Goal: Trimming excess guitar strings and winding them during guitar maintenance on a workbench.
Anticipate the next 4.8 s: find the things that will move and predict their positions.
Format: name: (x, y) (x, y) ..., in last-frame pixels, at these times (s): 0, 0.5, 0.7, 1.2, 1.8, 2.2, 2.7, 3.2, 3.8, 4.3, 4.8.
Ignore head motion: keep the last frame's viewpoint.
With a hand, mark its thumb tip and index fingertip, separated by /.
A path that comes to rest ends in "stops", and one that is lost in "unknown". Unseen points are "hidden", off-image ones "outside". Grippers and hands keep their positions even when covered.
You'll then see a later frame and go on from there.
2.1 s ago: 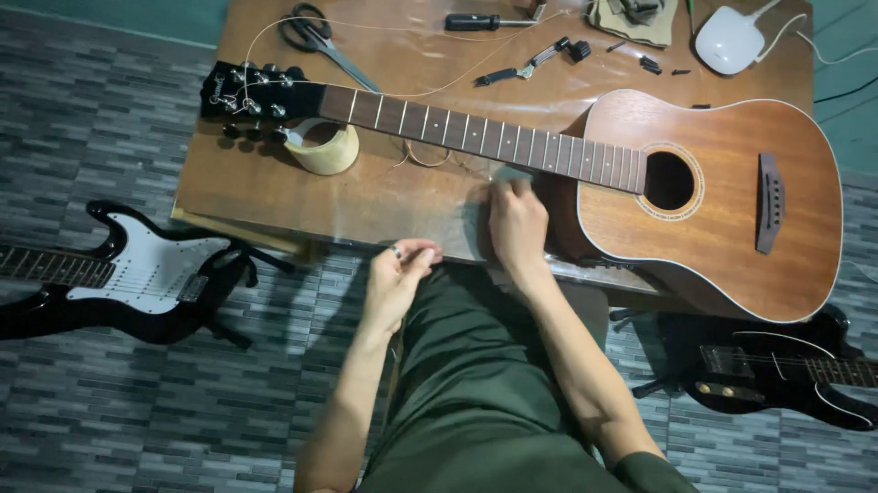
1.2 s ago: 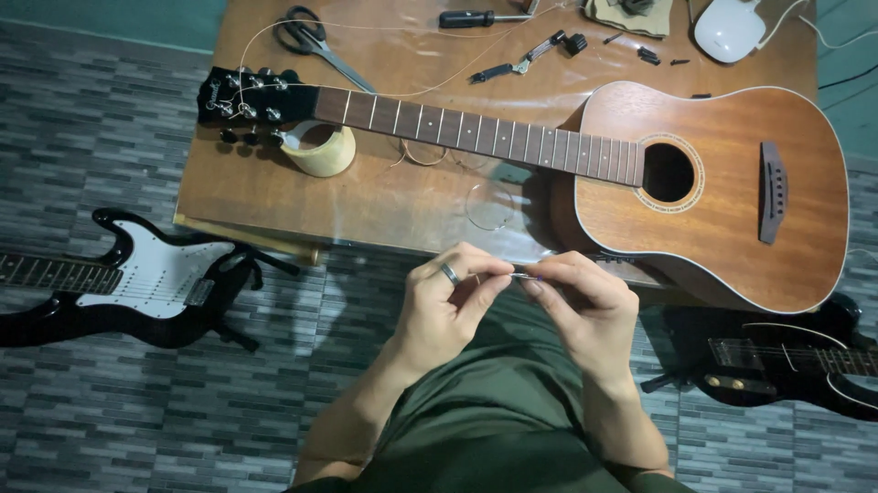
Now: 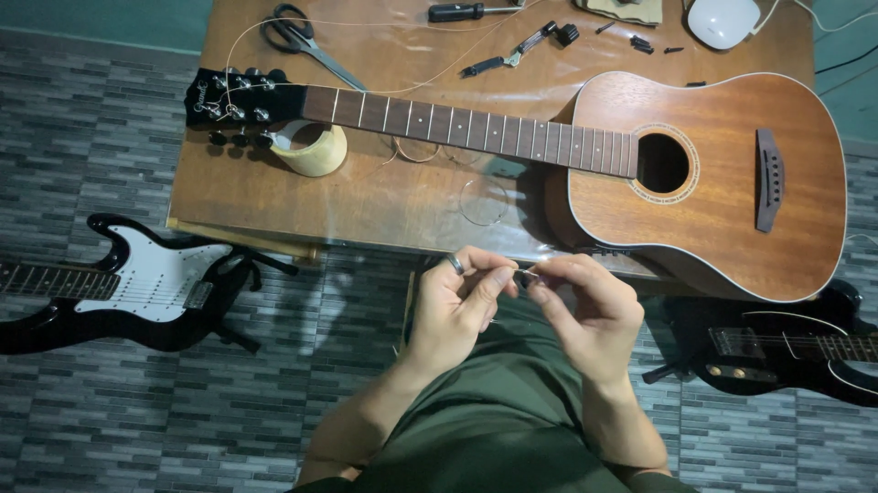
thin coiled guitar string: (519, 274) (524, 272) (524, 278) (519, 288) (522, 281) (524, 286) (502, 285) (486, 275) (485, 199) (491, 216) (447, 181)
left hand: (505, 271)/(513, 269) (516, 274)/(521, 270) (514, 277)/(516, 277) (518, 295)/(513, 288) (508, 281)/(505, 281) (508, 287)/(502, 283) (497, 287)/(493, 281) (462, 241)/(473, 243) (437, 242)/(439, 225) (450, 247)/(458, 241) (368, 142)/(379, 140)
right hand: (532, 283)/(537, 266) (531, 281)/(537, 266) (530, 282)/(532, 272) (529, 287)/(524, 291) (527, 293)/(543, 271) (523, 290)/(529, 276) (504, 287)/(505, 291) (498, 270)/(495, 268) (499, 180)/(499, 172) (507, 228)/(502, 213) (610, 104)/(603, 100)

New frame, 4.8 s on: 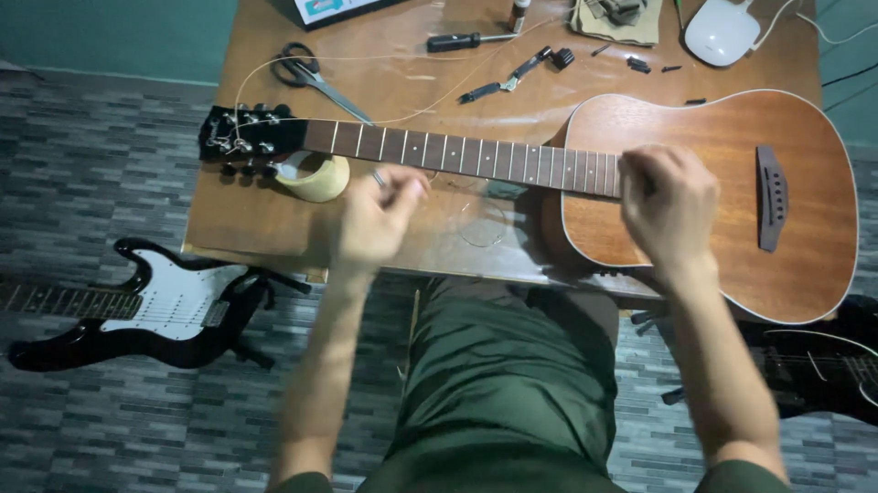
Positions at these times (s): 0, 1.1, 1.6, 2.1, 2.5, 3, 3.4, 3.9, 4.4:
long bronze guitar string: (351, 58) (313, 75) (290, 69) (302, 63) (296, 61) (318, 57) (316, 52) (324, 58) (305, 107)
left hand: (416, 184)/(426, 183) (229, 122)/(229, 115) (262, 138)/(263, 127) (273, 134)/(271, 122) (275, 131)/(266, 119) (279, 128)/(276, 121) (277, 130)/(283, 122) (279, 133)/(278, 109) (283, 141)/(281, 133)
right hand: (629, 165)/(622, 161) (320, 107)/(316, 102) (280, 112)/(283, 111) (290, 116)/(292, 114) (283, 108)/(285, 109) (282, 105)/(284, 94) (296, 113)/(299, 108) (300, 106)/(302, 106) (293, 130)/(305, 128)

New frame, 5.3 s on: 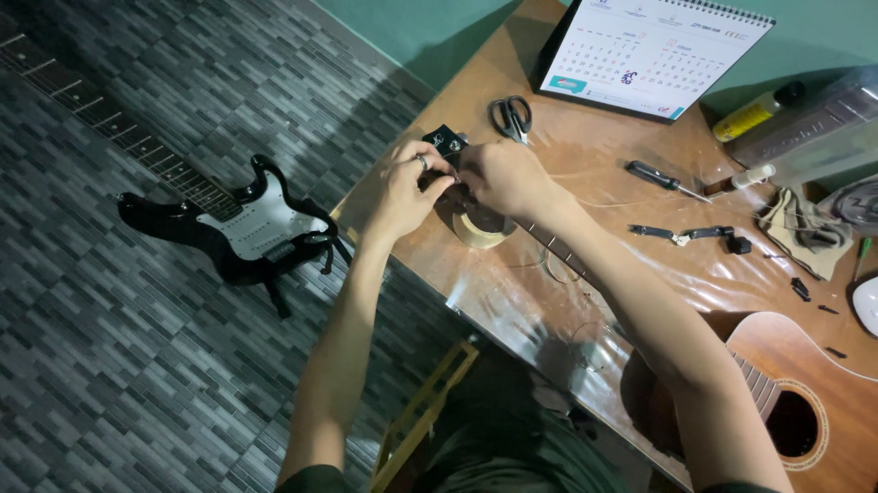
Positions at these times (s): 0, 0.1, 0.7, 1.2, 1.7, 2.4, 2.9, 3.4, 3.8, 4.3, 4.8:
long bronze guitar string: (466, 178) (479, 160) (856, 171) outside outside outside outside outside outside outside outside
left hand: (451, 182)/(447, 175) (448, 179)/(450, 171) (430, 168)/(434, 165) (875, 369)/(861, 407) (777, 399)/(770, 413) outside outside outside outside outside outside
right hand: (463, 177)/(466, 171) (472, 173)/(478, 172) outside unknown

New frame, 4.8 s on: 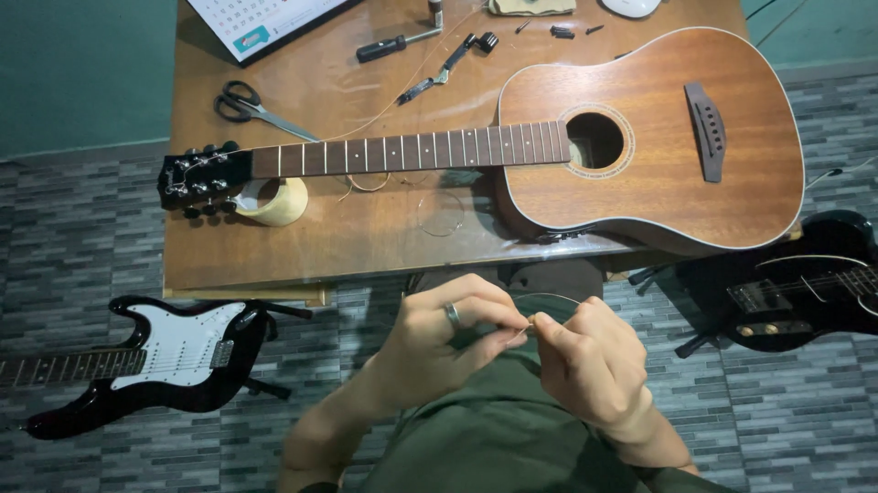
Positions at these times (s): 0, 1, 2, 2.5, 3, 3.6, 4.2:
long bronze guitar string: (540, 297) (544, 274) (530, 301) (532, 294) (523, 287) (530, 291) (538, 316)
left hand: (520, 332)/(519, 325) (506, 339)/(510, 333) (519, 323)/(503, 303) (526, 307)/(525, 310) (517, 302)/(519, 309) (517, 317)/(517, 324) (517, 315)/(515, 315)
right hand: (542, 324)/(543, 319) (541, 339)/(530, 327) (563, 324)/(552, 314) (538, 300)/(551, 320) (548, 301)/(534, 287) (547, 316)/(542, 306) (558, 321)/(549, 306)

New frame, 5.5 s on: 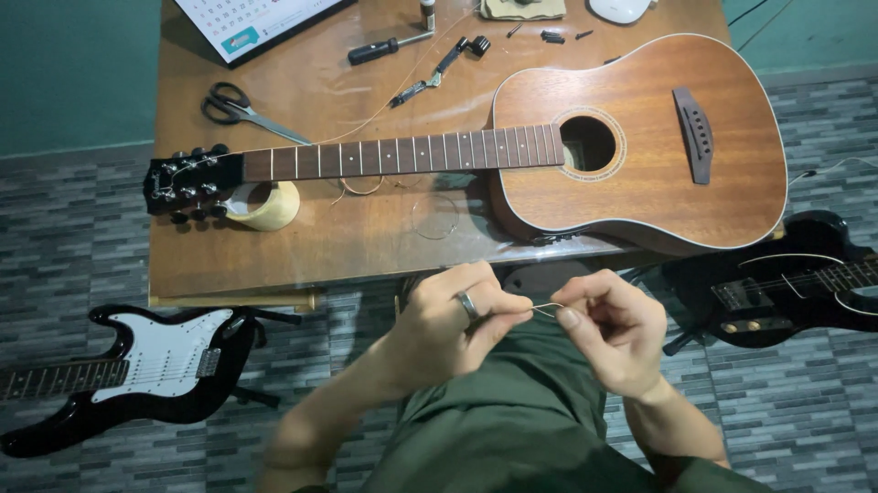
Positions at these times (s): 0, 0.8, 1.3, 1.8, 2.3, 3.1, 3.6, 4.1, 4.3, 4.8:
long bronze guitar string: (543, 307) (548, 292) (553, 347) (551, 338) (550, 319) (554, 296) (562, 277) (553, 330) (548, 301) (555, 290)
left hand: (523, 308)/(524, 310) (537, 295)/(545, 296) (537, 351)/(550, 348) (532, 339)/(547, 341) (505, 314)/(523, 322) (538, 323)/(543, 316) (548, 322)/(531, 329) (542, 340)/(546, 341) (536, 339)/(536, 329) (539, 326)/(531, 328)
right hand: (564, 306)/(556, 296) (555, 299)/(550, 293) (565, 354)/(568, 354) (558, 347)/(568, 351) (546, 327)/(550, 321) (562, 321)/(578, 312) (557, 332)/(562, 327) (563, 342)/(560, 331) (558, 338)/(560, 332) (558, 338)/(560, 331)

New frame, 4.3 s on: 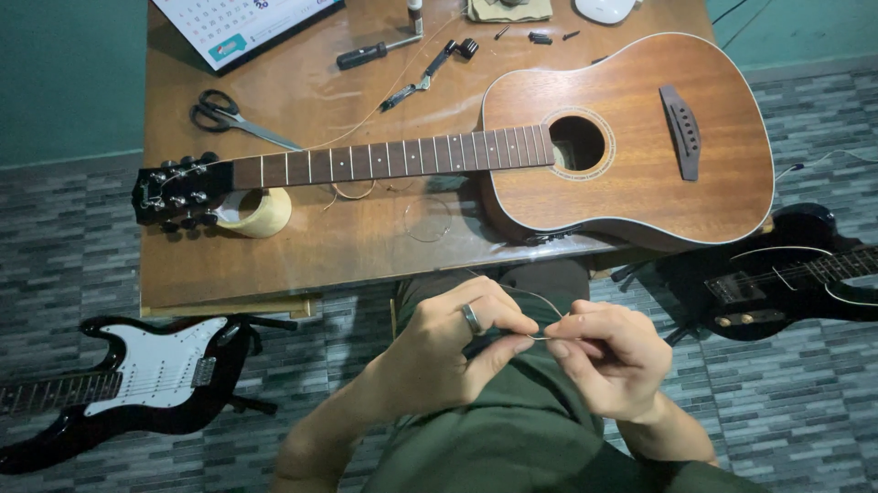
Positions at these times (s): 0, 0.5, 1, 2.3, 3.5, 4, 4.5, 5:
long bronze guitar string: (540, 300) (547, 290) (540, 319) (554, 278) (538, 315) (530, 320) (534, 303) (549, 327)
left hand: (529, 338)/(528, 329) (532, 326)/(524, 327) (542, 338)/(532, 343) (540, 342)/(518, 346) (533, 328)/(525, 324) (515, 321)/(498, 332) (517, 318)/(502, 330) (542, 343)/(520, 355)
right hand: (551, 337)/(553, 331) (551, 337)/(553, 330) (570, 344)/(572, 340) (552, 346)/(554, 334) (547, 335)/(543, 333) (530, 333)/(530, 328) (534, 330)/(544, 336) (562, 357)/(571, 337)

